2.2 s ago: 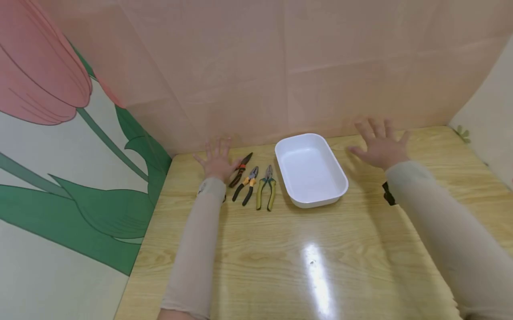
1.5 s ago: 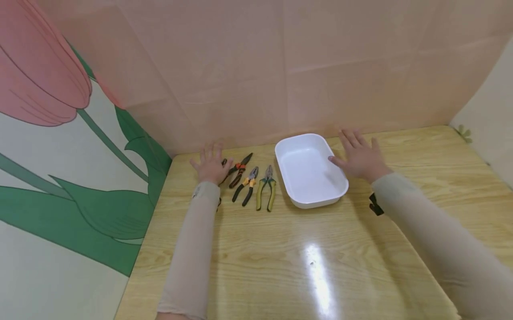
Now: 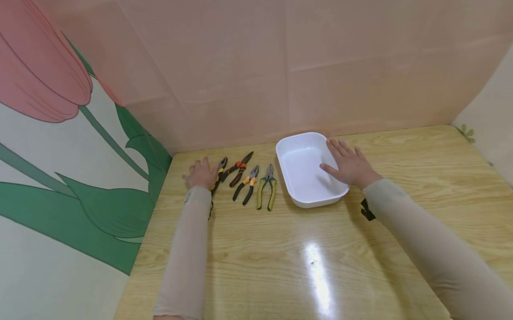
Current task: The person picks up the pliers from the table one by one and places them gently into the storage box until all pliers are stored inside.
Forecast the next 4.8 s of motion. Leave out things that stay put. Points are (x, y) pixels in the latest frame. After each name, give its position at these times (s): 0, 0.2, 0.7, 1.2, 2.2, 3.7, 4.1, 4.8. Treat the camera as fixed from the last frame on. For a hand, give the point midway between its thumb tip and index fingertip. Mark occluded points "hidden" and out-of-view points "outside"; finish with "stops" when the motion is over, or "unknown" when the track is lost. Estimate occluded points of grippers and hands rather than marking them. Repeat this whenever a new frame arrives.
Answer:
left hand: (221, 161) (220, 163) (220, 167) (220, 170) stops

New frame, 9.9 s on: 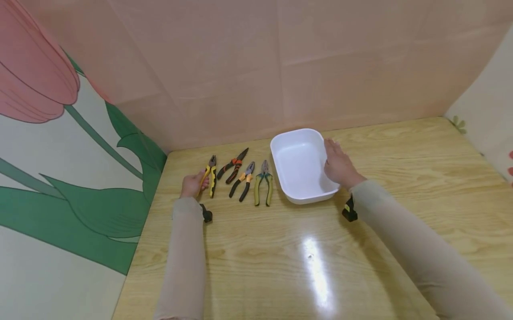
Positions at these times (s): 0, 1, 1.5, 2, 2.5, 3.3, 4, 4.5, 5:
yellow and black pliers: (210, 172) (209, 172) (208, 171) (206, 169) (209, 163) (223, 152) (237, 148) (248, 147) (254, 148)
left hand: (214, 174) (213, 174) (212, 173) (210, 171) (213, 166) (228, 155) (243, 151) (253, 151) (260, 152)

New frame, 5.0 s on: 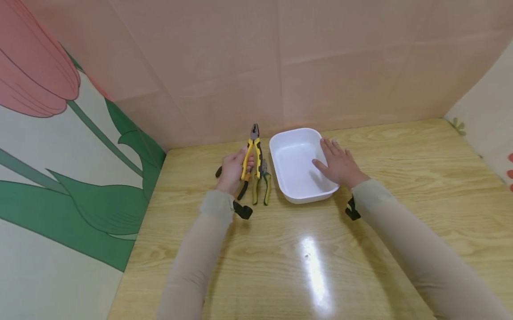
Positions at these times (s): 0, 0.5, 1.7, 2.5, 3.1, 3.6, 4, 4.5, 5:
yellow and black pliers: (253, 147) (262, 148) (279, 151) (286, 154) (286, 157) (289, 160) (291, 162) (294, 168) (299, 168)
left hand: (259, 151) (269, 152) (285, 154) (292, 158) (292, 159) (292, 160) (293, 160) (295, 162) (299, 162)

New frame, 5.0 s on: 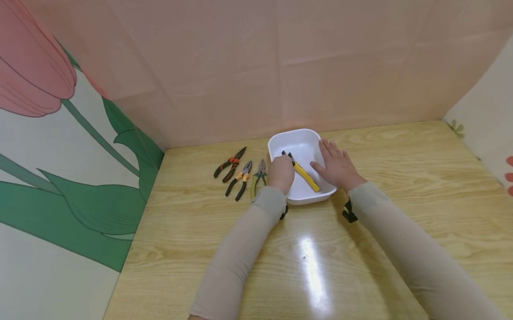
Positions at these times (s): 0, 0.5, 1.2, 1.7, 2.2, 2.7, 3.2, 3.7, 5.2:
yellow and black pliers: (298, 169) (303, 168) (307, 168) (311, 169) stops
left hand: (298, 163) (303, 167) (307, 174) (318, 177) (320, 175) (322, 177) (321, 174) (318, 166) (311, 154)

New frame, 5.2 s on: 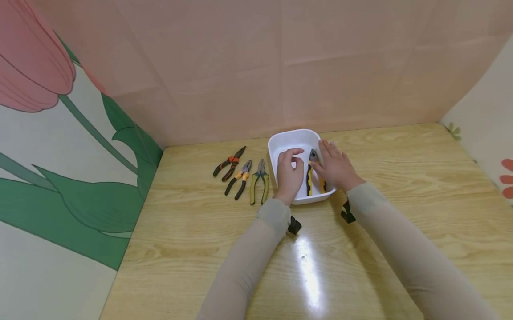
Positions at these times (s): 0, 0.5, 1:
left hand: (311, 154) (299, 149) (281, 144)

